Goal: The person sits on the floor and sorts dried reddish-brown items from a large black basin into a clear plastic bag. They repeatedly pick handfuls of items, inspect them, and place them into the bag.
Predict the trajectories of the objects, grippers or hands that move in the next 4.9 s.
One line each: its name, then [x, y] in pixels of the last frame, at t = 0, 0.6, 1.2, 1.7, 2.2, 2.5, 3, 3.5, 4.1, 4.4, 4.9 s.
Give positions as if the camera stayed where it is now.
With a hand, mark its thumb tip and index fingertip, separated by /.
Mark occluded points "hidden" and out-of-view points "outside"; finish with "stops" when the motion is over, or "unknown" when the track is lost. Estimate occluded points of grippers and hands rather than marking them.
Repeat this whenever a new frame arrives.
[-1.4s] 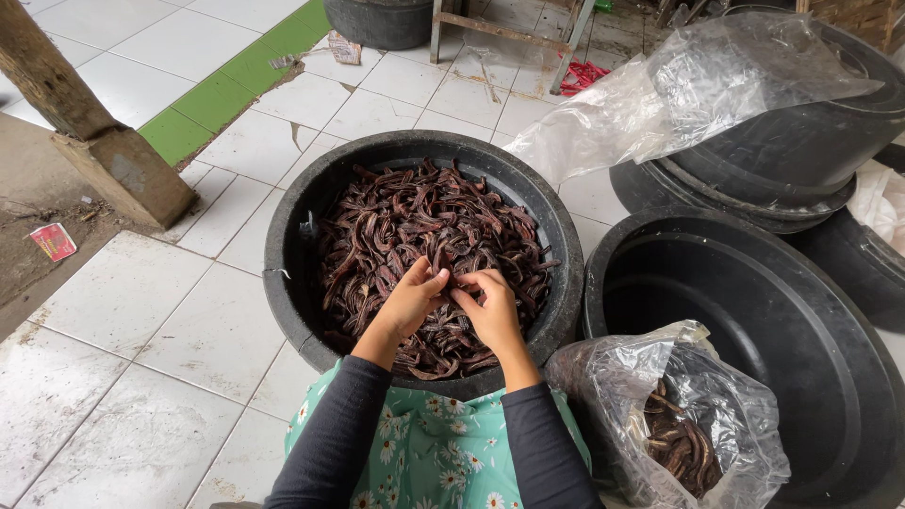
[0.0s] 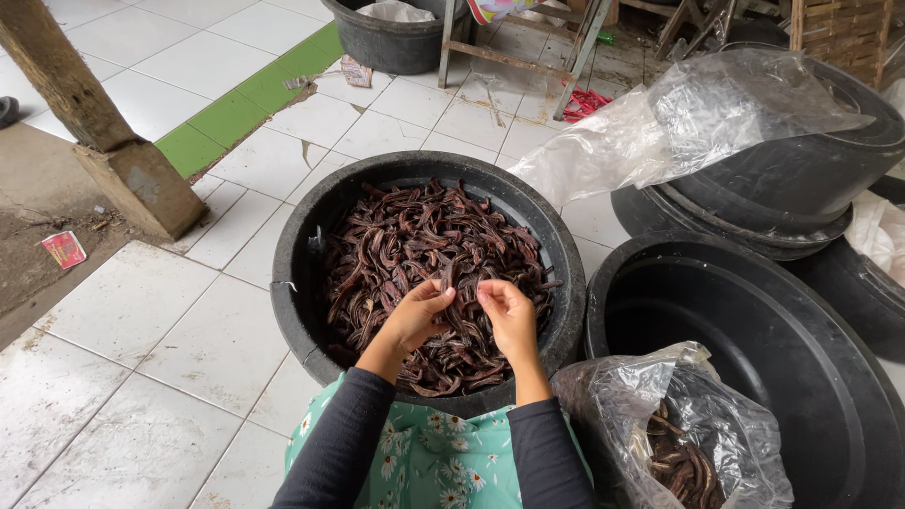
small clump of dried reddish-brown strips: [448, 279] [444, 274] [408, 274] [445, 279] [448, 280] [410, 274] [446, 286] [434, 289] [448, 297] hidden hidden
left hand: [452, 292]/[454, 293] [435, 279]/[439, 282] [416, 275]/[416, 276] [443, 285]/[437, 274] [450, 289]/[443, 276] [411, 276]/[412, 277] [452, 301]/[440, 275] [426, 302]/[432, 285] [444, 300]/[447, 296] [404, 298]/[406, 293] [414, 277]/[389, 244]
right hand: [478, 294]/[479, 281] [476, 301]/[474, 290] [492, 292]/[517, 269] [477, 301]/[474, 289] [464, 306]/[466, 294] [492, 294]/[493, 293] [461, 317]/[469, 286] [517, 293]/[519, 288] [462, 305]/[458, 296] [538, 277]/[534, 276] [513, 295]/[519, 276]

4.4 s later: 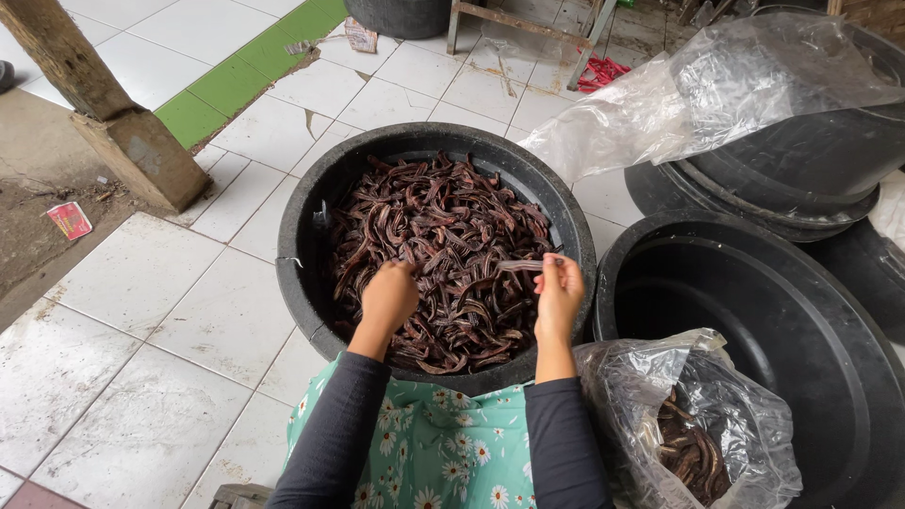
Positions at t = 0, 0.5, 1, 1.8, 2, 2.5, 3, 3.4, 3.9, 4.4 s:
bunch of dried brown strips: hidden hidden hidden hidden [661, 460] [767, 402] [805, 371] outside [843, 437] [502, 241]
single dried brown strip: hidden hidden hidden hidden hidden hidden hidden hidden [628, 299] [400, 226]
left hand: [409, 277]/[410, 271] [419, 255]/[393, 222] [449, 328]/[441, 296] [455, 331]/[453, 299] [455, 331]/[453, 297] [471, 330]/[472, 294] [650, 419]/[673, 412] [641, 437]/[636, 430] [626, 328]/[623, 319] [405, 230]/[400, 220]
right hand: [547, 257]/[544, 257] [521, 278]/[528, 257] [701, 431]/[699, 417] [619, 432]/[634, 376] [626, 433]/[640, 398] [740, 417]/[751, 387] [763, 385]/[785, 357] [882, 492]/outside [772, 457]/[807, 405] [487, 256]/[491, 247]

